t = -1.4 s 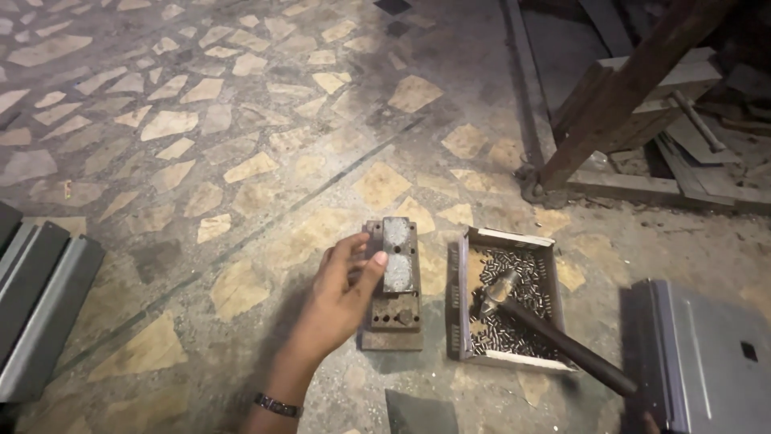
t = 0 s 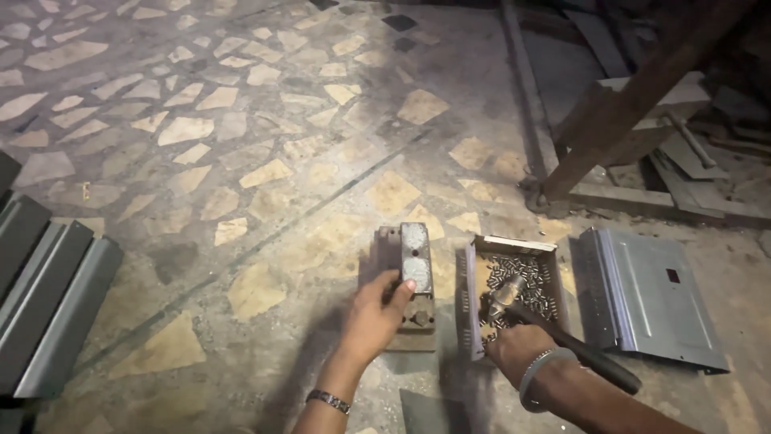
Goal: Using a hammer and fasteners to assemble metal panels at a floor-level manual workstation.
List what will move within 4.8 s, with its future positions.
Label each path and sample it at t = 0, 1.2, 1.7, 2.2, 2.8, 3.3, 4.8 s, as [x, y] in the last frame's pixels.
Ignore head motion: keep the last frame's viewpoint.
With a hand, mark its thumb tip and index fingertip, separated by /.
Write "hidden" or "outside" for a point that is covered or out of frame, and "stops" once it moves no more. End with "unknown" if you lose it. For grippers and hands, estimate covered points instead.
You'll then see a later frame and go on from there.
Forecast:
tray of rivets: [516, 299] [483, 277] [497, 273] [496, 272] [526, 287] stops
left hand: [411, 284]/[397, 273] [419, 267]/[401, 255] unknown
right hand: [514, 364]/[506, 357] [459, 311]/[461, 314] [448, 323]/[448, 321] [441, 313]/[445, 314] [442, 325]/[441, 318] [442, 321]/[445, 322] [426, 294]/[423, 280]

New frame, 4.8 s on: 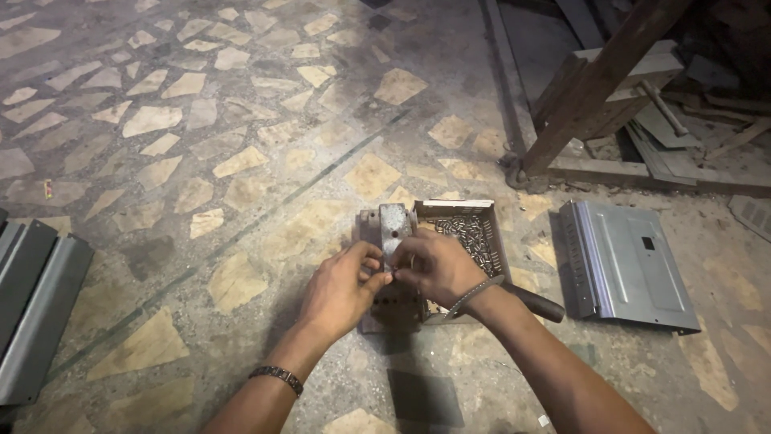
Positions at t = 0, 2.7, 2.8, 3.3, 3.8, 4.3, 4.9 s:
grey metal panel with square cutout: hidden [230, 195] [272, 194] [371, 169] [394, 195] [413, 266] [411, 272]
left hand: [386, 278]/[374, 257] [133, 127]/[160, 151] [164, 118]/[187, 138] [291, 189]/[276, 197] [366, 217]/[362, 223] [380, 262]/[340, 280] [379, 266]/[339, 284]
right hand: [401, 275]/[398, 260] [465, 170]/[396, 207] [441, 192]/[385, 209] [426, 204]/[423, 187] [440, 232]/[429, 220] [441, 307]/[441, 280] [438, 310]/[438, 288]

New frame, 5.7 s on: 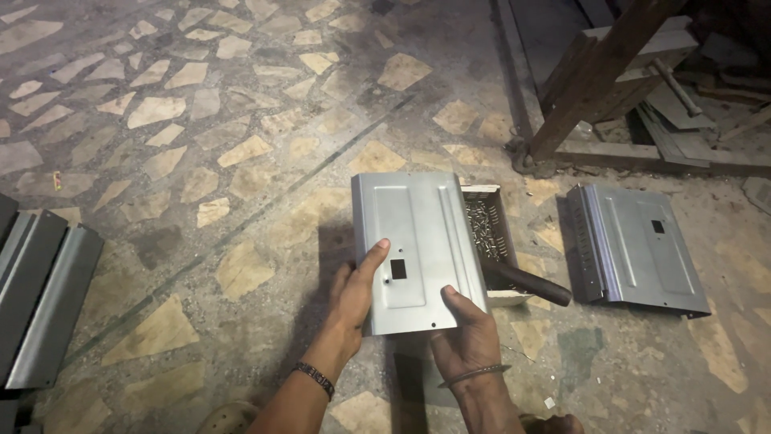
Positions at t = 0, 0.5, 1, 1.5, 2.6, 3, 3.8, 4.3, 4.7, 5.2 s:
ball-peen hammer with black handle: [508, 277] [508, 277] [512, 268] [514, 261] [564, 179] [501, 224] [643, 148] [670, 160] [497, 211] [488, 246]
grey metal panel with square cutout: [418, 253] [420, 250] [420, 249] [422, 247] [433, 249] stops
left hand: [386, 248]/[352, 268] [385, 246]/[346, 269] [384, 240]/[356, 262] [379, 233]/[364, 261] [392, 240]/[382, 262] [387, 237]/[367, 263] [388, 232]/[372, 257] [387, 233]/[380, 256] [388, 232]/[372, 254] [387, 233]/[371, 258]
right hand: [447, 290]/[444, 274] [448, 281]/[441, 272] [490, 208]/[488, 237] [504, 266]/[510, 258] [570, 198]/[583, 196] [504, 246]/[518, 262] [544, 221]/[539, 219] [575, 226]/[559, 229] [487, 250]/[498, 248] [491, 285]/[510, 285]

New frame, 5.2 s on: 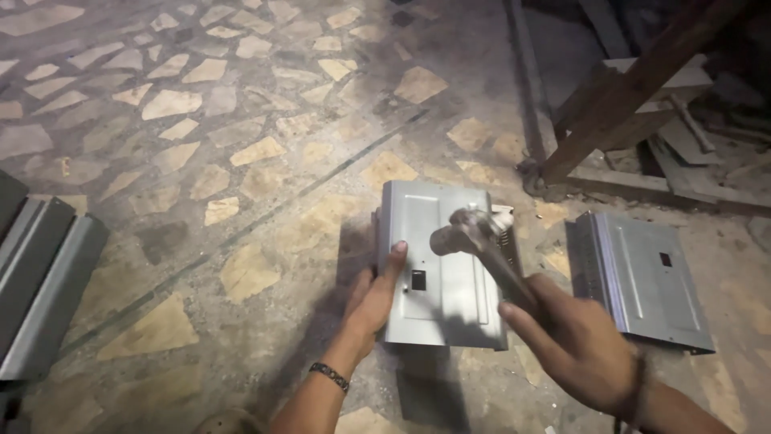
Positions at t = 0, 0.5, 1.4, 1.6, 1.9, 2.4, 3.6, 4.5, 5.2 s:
ball-peen hammer with black handle: [504, 271] [476, 401] stops
grey metal panel with square cutout: [441, 264] [432, 257] [389, 228] [389, 229] [397, 224] [338, 192] [437, 230] [433, 237] [433, 236]
left hand: [402, 249]/[379, 272] [400, 248]/[386, 263] [357, 235]/[322, 253] [358, 233]/[334, 248] [355, 229]/[366, 242] [301, 214]/[340, 238] [403, 234]/[381, 228] [402, 240]/[374, 238] [402, 239]/[372, 239]
right hand: [505, 311]/[524, 313] [488, 423]/[482, 392] [451, 303]/[453, 307] [459, 298]/[464, 291] [485, 291]/[483, 278] [445, 248]/[440, 243] [474, 233]/[478, 246] [471, 238]/[478, 258] [471, 238]/[481, 255]

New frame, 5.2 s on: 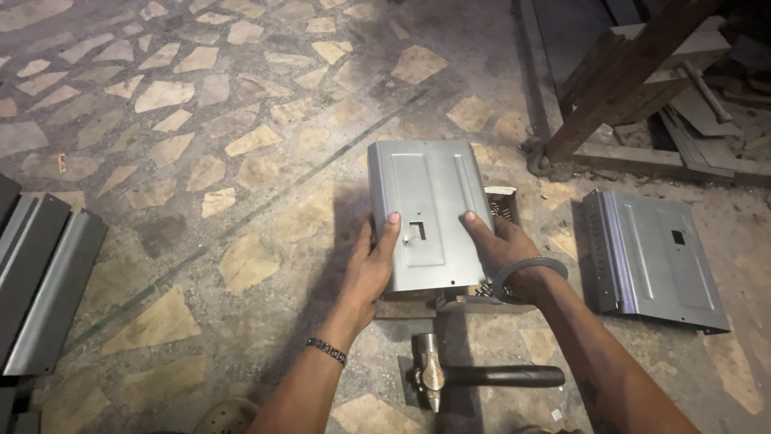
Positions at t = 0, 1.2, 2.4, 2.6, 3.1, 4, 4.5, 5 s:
ball-peen hammer with black handle: [481, 375] [459, 375] [457, 258] [488, 207] [510, 190] [461, 256] [445, 262] [456, 255]
left hand: [396, 218]/[368, 221] [395, 219]/[374, 219] [383, 219]/[379, 212] [383, 218]/[377, 213] [379, 218]/[378, 215] stops
right hand: [469, 214]/[480, 233] [432, 354]/[438, 337] [463, 283]/[467, 264] [490, 252]/[488, 216] [506, 241]/[499, 211] [476, 271]/[476, 231] [465, 282]/[457, 233] [492, 266]/[487, 227]

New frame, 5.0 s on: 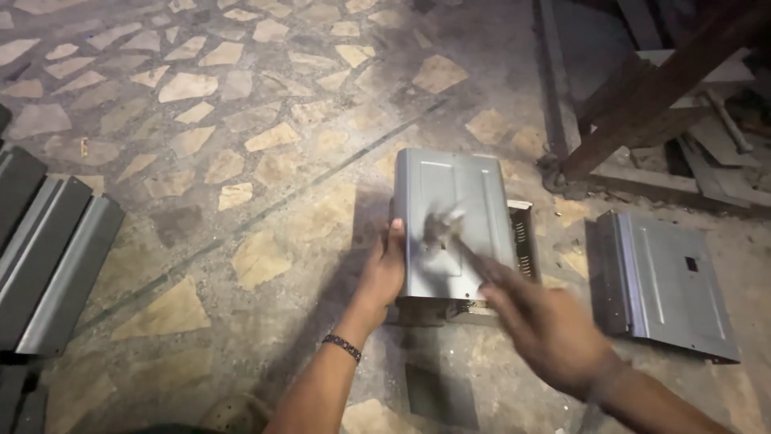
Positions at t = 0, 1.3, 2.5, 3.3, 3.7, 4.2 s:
ball-peen hammer with black handle: [482, 265] [477, 391] [491, 382] stops
grey metal panel with square cutout: [454, 224] [458, 229] [649, 218] [701, 277] [695, 274] [696, 281]
left hand: [397, 222]/[396, 224] [434, 243]/[404, 230] [452, 259]/[416, 211] [450, 258]/[413, 209] [452, 258]/[413, 209] [456, 261]/[413, 209]
right hand: [516, 280]/[511, 240] [501, 406]/[488, 380] [633, 242]/[648, 223] [636, 280]/[651, 268] [638, 275]/[651, 268] [574, 271]/[587, 251]

